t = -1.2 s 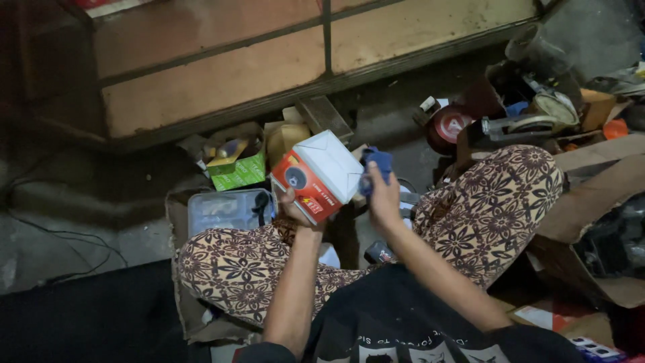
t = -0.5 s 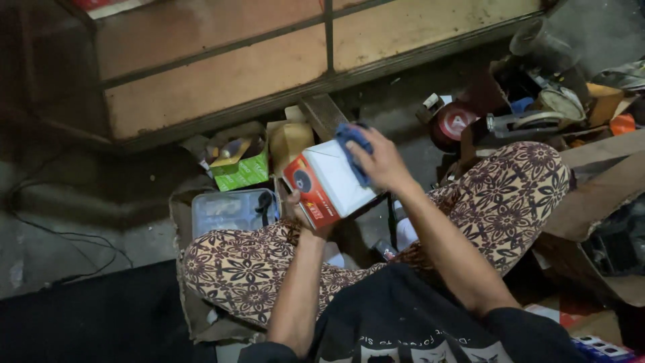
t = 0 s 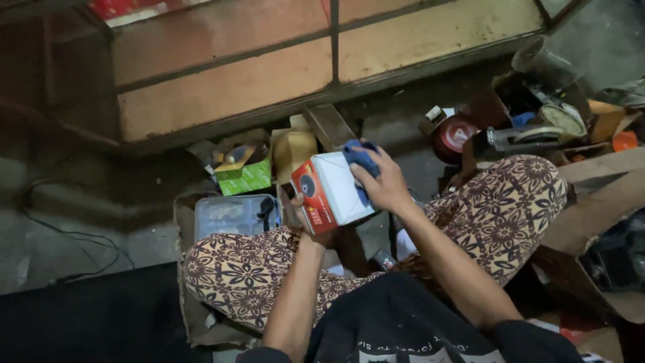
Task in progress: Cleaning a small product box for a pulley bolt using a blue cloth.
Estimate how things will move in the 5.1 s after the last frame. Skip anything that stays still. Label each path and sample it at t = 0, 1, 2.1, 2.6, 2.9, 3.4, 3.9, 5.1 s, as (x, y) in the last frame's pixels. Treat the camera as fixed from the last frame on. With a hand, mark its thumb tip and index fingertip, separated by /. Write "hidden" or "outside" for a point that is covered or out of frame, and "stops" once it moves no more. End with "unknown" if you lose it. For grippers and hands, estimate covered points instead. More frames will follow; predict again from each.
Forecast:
red and white pulley bolt box: (332, 191) (343, 198) (351, 173) (348, 176) (339, 167) (311, 149) (327, 174) (340, 177)
blue cloth: (361, 159) (359, 156) (393, 193) (398, 199) (389, 179) (404, 169) (370, 144) (324, 163)
left hand: (301, 198)/(326, 164) (323, 189)/(342, 169) (295, 181)/(309, 157) (325, 191)/(314, 162) (326, 181)/(294, 151) (316, 173)/(266, 150) (317, 184)/(288, 160) (304, 178)/(331, 164)
right hand: (354, 169)/(356, 149) (356, 170)/(354, 150) (380, 198)/(373, 176) (410, 175)/(358, 171) (391, 160)/(368, 167) (405, 184)/(407, 158) (357, 158)/(362, 130) (324, 199)/(312, 170)

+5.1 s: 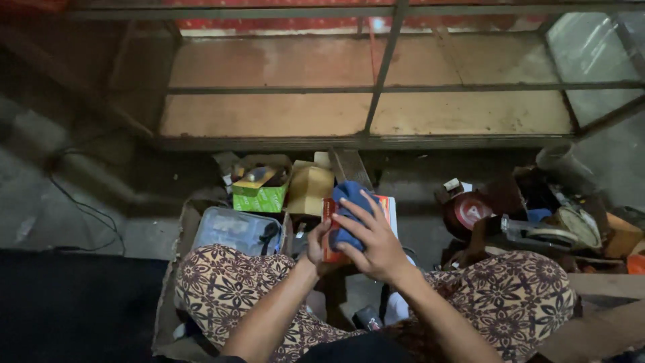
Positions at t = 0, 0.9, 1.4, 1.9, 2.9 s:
red and white pulley bolt box: (359, 228) (363, 253) (371, 246) (348, 202) (338, 229)
blue cloth: (351, 214) (347, 210) (394, 198) (383, 194) (351, 182)
left hand: (324, 220)/(353, 213) (335, 231)/(362, 220) (330, 227)/(360, 217) (319, 226)/(334, 199) (309, 219)/(334, 198)
right hand: (342, 249)/(338, 218) (354, 215)/(336, 210) (411, 193)/(395, 192) (378, 218)/(361, 207) (350, 215)/(347, 188)

